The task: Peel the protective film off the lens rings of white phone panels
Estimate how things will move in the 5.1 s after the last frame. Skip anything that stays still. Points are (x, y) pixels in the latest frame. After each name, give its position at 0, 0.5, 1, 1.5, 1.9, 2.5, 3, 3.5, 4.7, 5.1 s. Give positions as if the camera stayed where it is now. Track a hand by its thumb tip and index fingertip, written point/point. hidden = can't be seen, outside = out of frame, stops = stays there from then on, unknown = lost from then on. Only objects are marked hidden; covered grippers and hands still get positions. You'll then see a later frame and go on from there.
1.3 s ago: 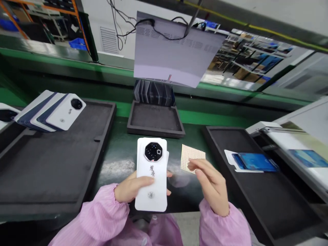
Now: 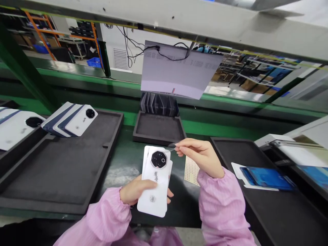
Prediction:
white phone back panel: (155, 181) (157, 183) (158, 183) (157, 183) (157, 182) (158, 184) (147, 165) (159, 161) (135, 123) (137, 122)
white phone back panel: hidden hidden hidden hidden hidden hidden (129, 156) (140, 163) (132, 162) (138, 166)
clear protective lens film: (170, 146) (164, 159) (163, 159) (162, 159) (161, 160) (163, 163) hidden hidden hidden hidden
left hand: (158, 186)/(169, 185) (161, 186)/(171, 189) (161, 185)/(171, 186) (161, 185)/(171, 186) (161, 185)/(171, 186) (162, 189)/(172, 190) (155, 170)/(158, 161) (153, 168)/(153, 156) (141, 163)/(141, 151) (147, 169)/(150, 158)
right hand: (182, 148)/(177, 147) (174, 158)/(170, 157) (168, 154)/(165, 154) (166, 153)/(163, 154) (167, 156)/(161, 155) (160, 164)/(160, 149) (150, 186)/(159, 152) (167, 188)/(165, 160) (133, 124)/(135, 123) (145, 132)/(145, 131)

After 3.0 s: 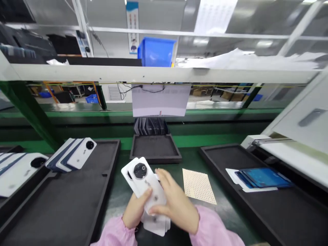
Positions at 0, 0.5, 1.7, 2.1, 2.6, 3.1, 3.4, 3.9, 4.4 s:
white phone back panel: (148, 186) (158, 179) (133, 146) stops
white phone back panel: (129, 178) (140, 184) (132, 184) (138, 187) (155, 192) (152, 183) (160, 190) (162, 194) (159, 194)
left hand: (153, 187)/(155, 179) (152, 186)/(151, 175) (140, 182)/(140, 172) (145, 188)/(148, 177) (156, 193)/(160, 186) (154, 188)/(151, 175) (161, 203)/(162, 182) (161, 210)/(166, 190) (158, 204)/(162, 187)
right hand: (151, 205)/(154, 169) (167, 204)/(162, 176) (131, 148)/(133, 147) (142, 154)/(141, 152) (160, 176)/(158, 173) (164, 174)/(165, 171) (166, 173)/(166, 167) (168, 174)/(170, 172) (166, 191)/(161, 190)

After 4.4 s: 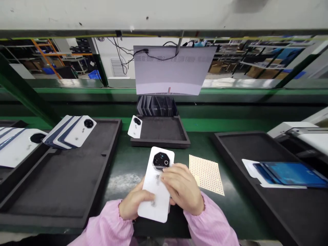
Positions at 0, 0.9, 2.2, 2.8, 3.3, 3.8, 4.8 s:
white phone back panel: (157, 184) (160, 184) (163, 182) (159, 190) (157, 204) (144, 193) (142, 186)
stack of white phone panels: (156, 200) (156, 200) (156, 200) (157, 197) (153, 213) (137, 199) (138, 187)
left hand: (155, 195)/(161, 174) (156, 202)/(162, 180) (151, 185)/(150, 167) (159, 221)/(154, 191) (155, 218)/(144, 173) (145, 205)/(162, 191) (138, 196)/(159, 187)
right hand: (166, 182)/(159, 182) (171, 193)/(162, 191) (168, 162)/(167, 161) (159, 171)/(162, 166) (158, 192)/(161, 179) (151, 163)/(150, 159) unknown

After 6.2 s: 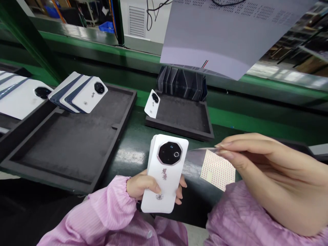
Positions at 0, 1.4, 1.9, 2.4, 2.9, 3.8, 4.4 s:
white phone back panel: (165, 174) (166, 175) (158, 171) (163, 170) (169, 176) (179, 168) (181, 167)
stack of white phone panels: (161, 175) (162, 176) (160, 177) (172, 183) (175, 195) (166, 167) (168, 165)
clear protective lens film: (201, 153) (179, 155) (187, 156) (199, 158) (205, 168) (183, 137) (187, 139)
left hand: (158, 194)/(184, 184) (160, 195)/(185, 184) (154, 189)/(180, 164) (163, 191)/(183, 156) (180, 196)/(189, 171) (162, 168)/(166, 142) (163, 169)/(169, 145)
right hand: (224, 154)/(227, 155) (199, 150)/(196, 155) (201, 152)/(200, 151) (249, 176)/(242, 172) (174, 182)/(182, 181) (186, 173)/(187, 172) (246, 161)/(242, 159)

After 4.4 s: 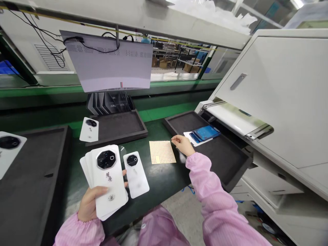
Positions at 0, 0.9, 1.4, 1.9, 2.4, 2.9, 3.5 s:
stack of white phone panels: (107, 181) (151, 152) (151, 153) (151, 153) (151, 156) (130, 183) (126, 185)
tiny red marker sticker: hidden hidden hidden hidden hidden (141, 168) (146, 154)
left hand: (109, 187)/(114, 163) (155, 157)/(156, 145) (154, 158)/(156, 147) (154, 159)/(156, 148) (152, 162)/(158, 150) (128, 198)/(141, 173) (124, 201)/(137, 175)
right hand: (172, 141)/(170, 141) (165, 142)/(166, 141) (166, 142)/(166, 141) (166, 143)/(166, 140) (171, 138)/(171, 139) (146, 166)/(144, 171) (151, 156)/(149, 158)

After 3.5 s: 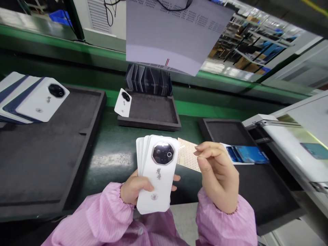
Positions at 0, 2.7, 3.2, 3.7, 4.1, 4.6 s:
stack of white phone panels: (156, 174) hidden hidden (119, 159) (119, 160) (119, 164)
tiny red marker sticker: (195, 153) hidden hidden (158, 151) (158, 154) hidden
right hand: (201, 158)/(199, 160) (164, 151)/(160, 156) (162, 151)/(159, 154) (165, 154)/(159, 153) (164, 159)/(158, 154) (160, 155)/(157, 155)

